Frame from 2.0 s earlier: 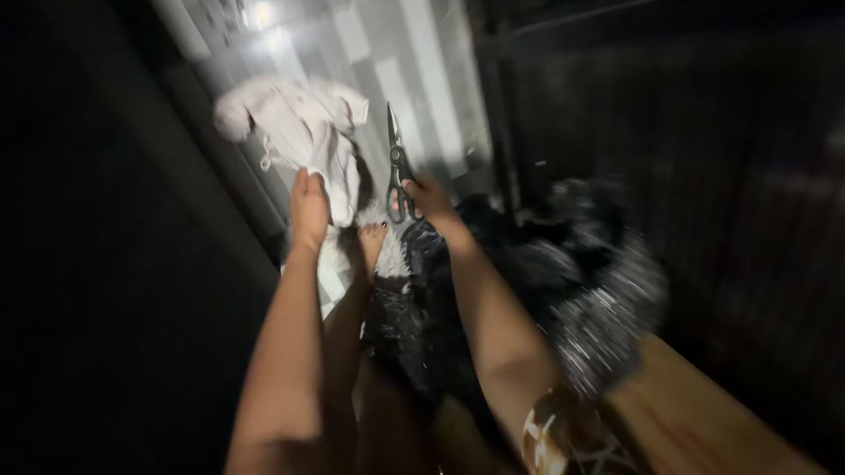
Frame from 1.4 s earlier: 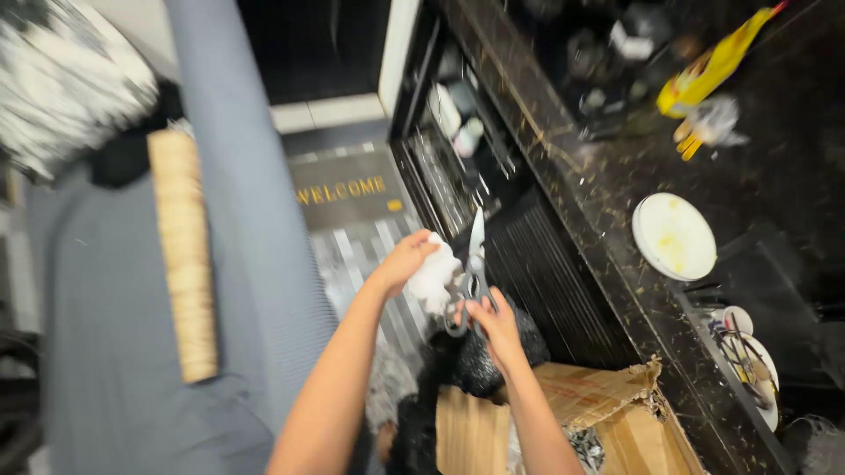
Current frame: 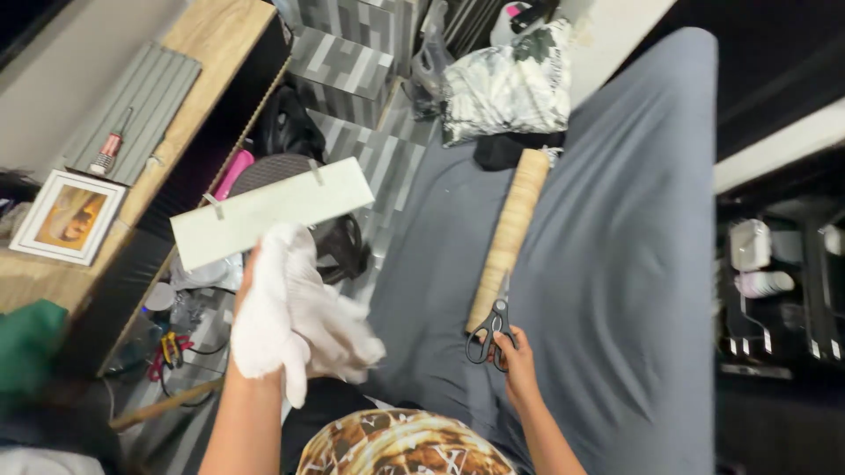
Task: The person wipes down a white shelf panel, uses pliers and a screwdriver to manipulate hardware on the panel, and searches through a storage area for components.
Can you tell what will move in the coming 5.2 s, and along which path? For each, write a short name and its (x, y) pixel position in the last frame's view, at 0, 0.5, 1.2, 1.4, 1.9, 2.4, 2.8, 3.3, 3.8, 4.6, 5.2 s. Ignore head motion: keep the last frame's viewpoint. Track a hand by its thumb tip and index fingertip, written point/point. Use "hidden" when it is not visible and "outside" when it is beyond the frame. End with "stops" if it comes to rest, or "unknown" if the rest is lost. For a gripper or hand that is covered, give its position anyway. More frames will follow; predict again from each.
white cloth: (297, 317) (282, 291) (297, 249) (309, 247) (311, 260) (249, 284) (236, 258) (219, 275) (224, 264) (259, 246) (283, 253)
black scissors: (495, 326) (493, 313) (494, 303) stops
white shelf panel with brackets: (272, 212) (272, 212) (292, 198) (289, 201) (292, 212) (298, 231) (306, 237) (313, 243) (321, 247) (307, 231) (307, 231)
left hand: (278, 244)/(286, 238) (276, 258)/(283, 260) (318, 232)/(303, 214) (342, 223)/(339, 201) (344, 235)/(340, 214) (269, 273)/(259, 247) (248, 269)/(242, 244) (220, 279)/(202, 256) (236, 272)/(222, 251) (271, 243)/(261, 222) (296, 261)/(289, 239)
right hand: (497, 335)/(497, 329) (483, 298)/(494, 312) (392, 218)/(405, 202) (391, 217)/(404, 202) (391, 218)/(404, 205) (392, 220)/(404, 208) (392, 220)/(403, 209) (391, 220)/(404, 209) (397, 222)/(411, 210) (296, 265)/(304, 229) (308, 265)/(302, 227)

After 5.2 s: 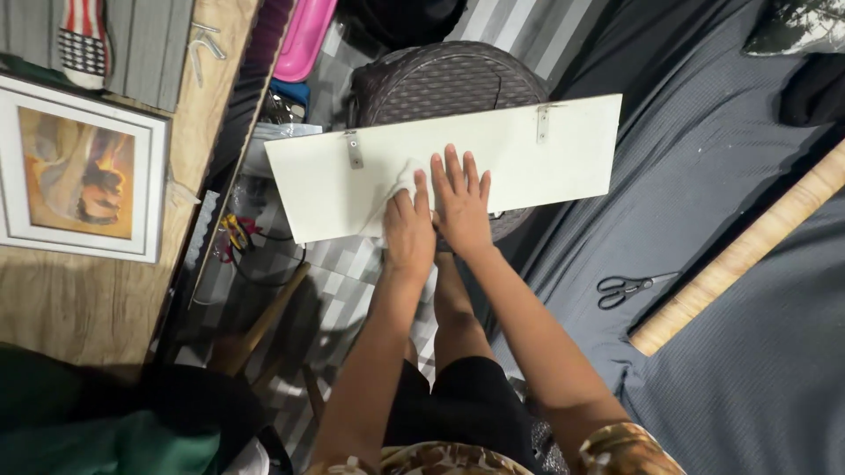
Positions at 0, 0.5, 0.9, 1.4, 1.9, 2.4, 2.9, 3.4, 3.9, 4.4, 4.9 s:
white cloth: (393, 195) (401, 211) (432, 213) (460, 212) (498, 217) (555, 197) (595, 179) (563, 180) (550, 250) (563, 254) (581, 199)
white shelf panel with brackets: (446, 166) (446, 166) (447, 167) (471, 165) (497, 154) (485, 151) (490, 159) (479, 155) (477, 157) (465, 163) (480, 196)
left hand: (412, 210)/(408, 174) (417, 230)/(423, 194) (463, 213)/(466, 175) (509, 164)/(513, 125) (549, 193)/(566, 164) (607, 167)/(635, 138) (581, 163)/(609, 130) (535, 150)/(544, 108) (575, 270)/(597, 250) (499, 160)/(485, 115) (525, 201)/(520, 184)
right hand: (428, 218)/(436, 159) (459, 216)/(460, 166) (576, 177)/(620, 163) (579, 180)/(622, 165) (584, 171)/(621, 161) (609, 176)/(603, 164) (605, 178)/(598, 167) (604, 174)/(599, 162) (542, 241)/(519, 242) (600, 255)/(574, 244) (603, 191)/(604, 180)

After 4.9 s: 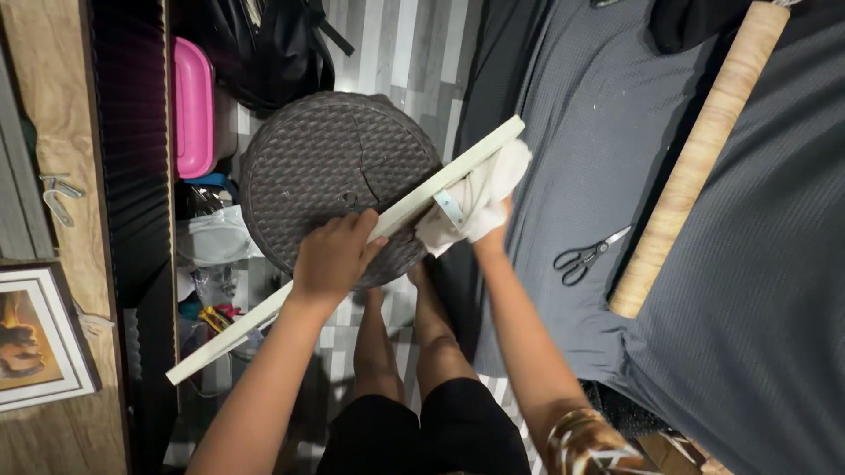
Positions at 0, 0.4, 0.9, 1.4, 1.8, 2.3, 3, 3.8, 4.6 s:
white cloth: (478, 198) (488, 224) (543, 238) (547, 258) (506, 267) (367, 227) (430, 301) (565, 347) (549, 328)
white shelf panel with brackets: (346, 248) (348, 262) (347, 270) (330, 231) (324, 222) stops
left hand: (385, 242)/(371, 228) (380, 254)/(385, 238) (382, 291)/(397, 269) (364, 196)/(360, 169) (330, 284)/(318, 266) (45, 322)/(1, 321) (323, 437)/(311, 424) outside outside
right hand: (495, 184)/(495, 171) (416, 255)/(444, 240) (557, 212)/(568, 213) (602, 242)/(586, 233) (555, 253)/(526, 230) (317, 275)/(315, 225) (428, 312)/(439, 284) (609, 394)/(617, 375) (477, 387)/(479, 357)

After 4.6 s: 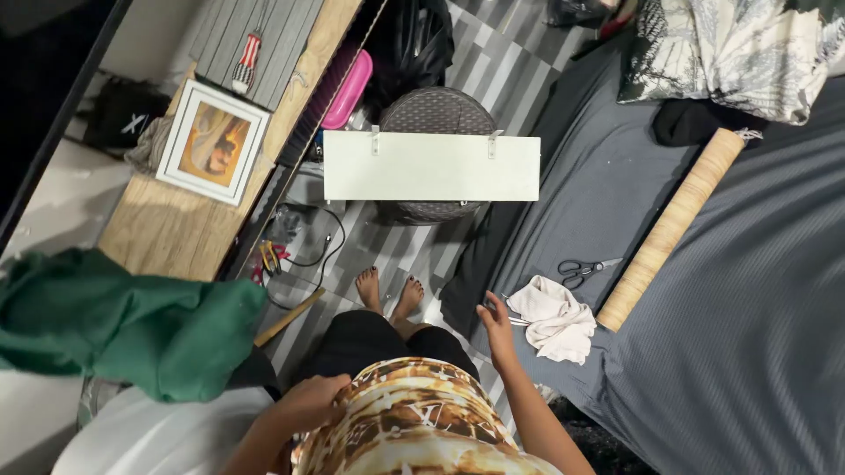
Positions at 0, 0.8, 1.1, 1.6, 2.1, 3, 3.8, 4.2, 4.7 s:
yellow-handled pliers: (268, 256) (268, 256) (268, 256) (268, 256) (268, 256) (266, 240) (314, 236) (308, 226) (307, 224)
left hand: (345, 407)/(343, 398) (306, 344)/(321, 336) (316, 200)/(312, 203) (314, 181)/(310, 184) (321, 194)/(318, 194) (277, 234)/(265, 237) (326, 269)/(326, 248) (305, 252)/(320, 233) (303, 252)/(317, 241)
right hand: (481, 308)/(487, 294) (408, 259)/(415, 243) (398, 193)/(399, 178) (340, 178)/(307, 163) (345, 186)/(313, 172) (337, 188)/(315, 171) (318, 230)/(316, 213) (312, 215)/(309, 215) (325, 202)/(319, 184)

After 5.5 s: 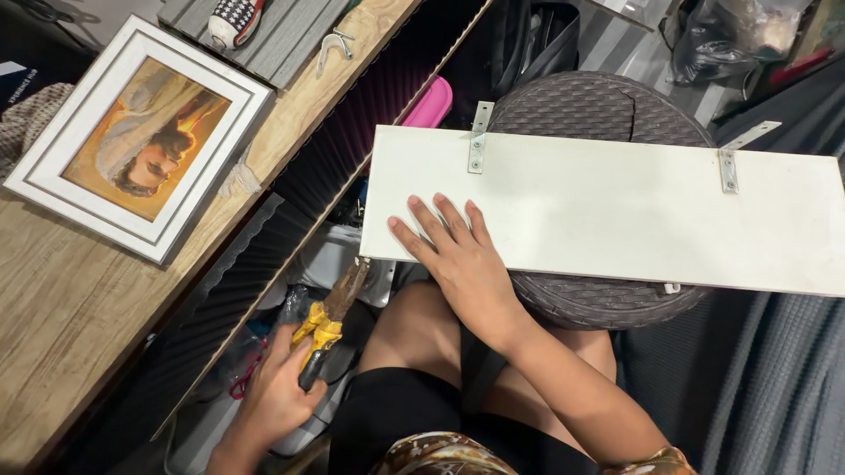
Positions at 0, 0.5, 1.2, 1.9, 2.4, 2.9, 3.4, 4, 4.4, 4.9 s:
white shelf panel with brackets: (605, 211) (605, 211) (605, 211) (605, 211) (567, 203) (568, 226) (579, 230) stops
yellow-handled pliers: (321, 325) (365, 354) (410, 397) (665, 406) (693, 383) (602, 411) (602, 418) (624, 436) (587, 403) (535, 418)
small white nail clip: (363, 261) (365, 265) (455, 320) hidden hidden hidden hidden hidden hidden hidden
small white nail clip: (672, 288) (672, 288) (672, 288) (672, 288) (672, 288) (672, 288) (650, 353) (660, 364) (646, 367) (601, 407)
left hand: (321, 378)/(317, 337) (381, 433)/(393, 404) (401, 447)/(406, 433) outside/(642, 445) (661, 466)/(658, 430) outside/(581, 460) outside/(568, 432) outside/(616, 461) (540, 443)/(561, 379) (493, 448)/(530, 386)
right hand: (443, 256)/(393, 216) (438, 252)/(390, 211) (469, 325)/(456, 317) outside (827, 250)/(815, 279) (844, 340)/(830, 368) (692, 282)/(723, 251) (687, 287)/(711, 262) (678, 289)/(698, 263) (675, 284)/(694, 261)

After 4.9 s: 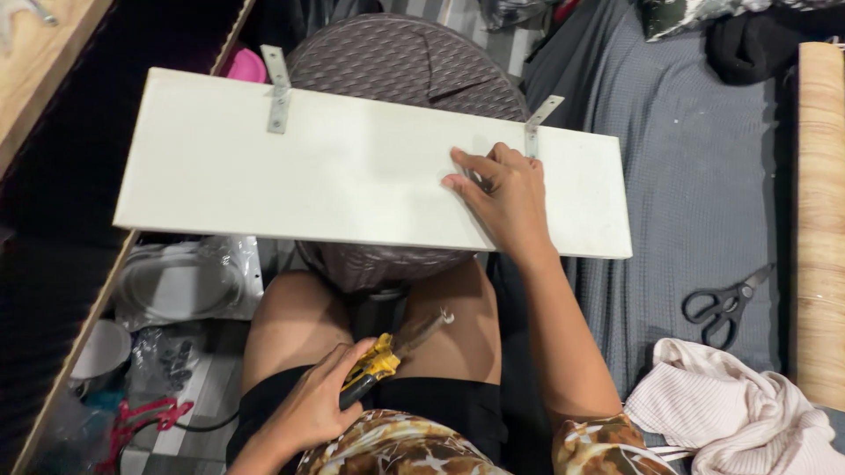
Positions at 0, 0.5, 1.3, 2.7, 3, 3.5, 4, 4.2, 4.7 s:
yellow-handled pliers: (380, 359) (289, 399) (217, 455) (432, 90) outside (456, 48) outside stops
small white nail clip: (446, 317) (344, 308) (224, 297) hidden hidden hidden hidden hidden hidden
left hand: (359, 402)/(374, 330) (301, 445)/(293, 404) outside/(248, 461) (394, 178)/(397, 125) (463, 27)/outside (411, 76)/(425, 62) (324, 28)/(330, 0) (12, 30)/(9, 28) outside
right hand: (445, 183)/(456, 154) (335, 315)/(329, 303) (202, 297)/(202, 297) (472, 251)/(449, 240) (492, 257)/(468, 252) (466, 258)/(461, 249) (544, 292)/(533, 319) (546, 283)/(548, 331) (442, 288)/(431, 314)

